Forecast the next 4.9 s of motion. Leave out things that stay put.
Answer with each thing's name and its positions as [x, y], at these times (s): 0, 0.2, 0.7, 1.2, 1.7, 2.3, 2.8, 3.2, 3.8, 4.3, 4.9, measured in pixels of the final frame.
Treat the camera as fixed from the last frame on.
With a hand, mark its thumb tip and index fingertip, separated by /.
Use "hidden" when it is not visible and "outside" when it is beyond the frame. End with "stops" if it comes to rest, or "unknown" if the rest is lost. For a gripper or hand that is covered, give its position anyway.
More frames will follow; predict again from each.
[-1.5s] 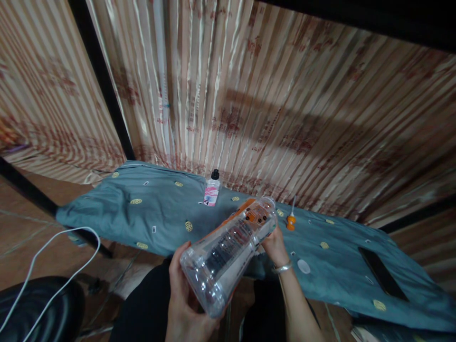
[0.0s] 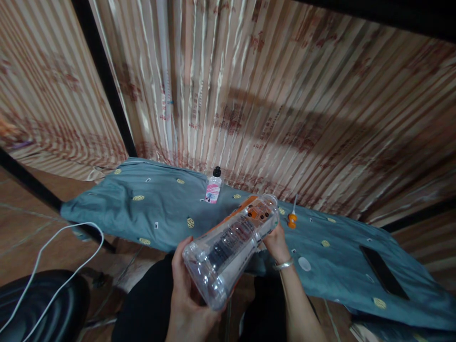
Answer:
large clear plastic bottle with orange and silver label: [230, 249] [231, 248] [231, 248] [230, 247] [230, 247] [229, 245] [229, 242] [227, 237] [232, 224] [233, 227] [233, 230]
left hand: [231, 278]/[189, 240] [232, 277]/[190, 240] [234, 277]/[189, 240] [234, 275]/[190, 240] [233, 277]/[189, 239] [229, 273]/[188, 238] [229, 274]/[188, 234] [225, 279]/[188, 227] [224, 258]/[194, 214] unknown

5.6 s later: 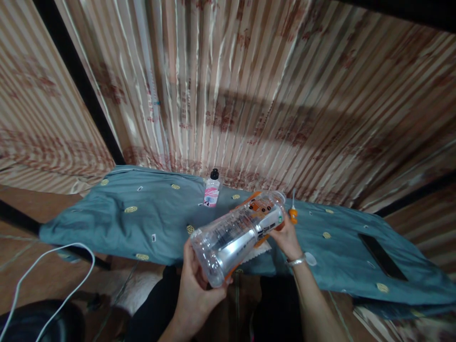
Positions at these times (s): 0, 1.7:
left hand: [230, 273]/[199, 235] [222, 259]/[198, 233]

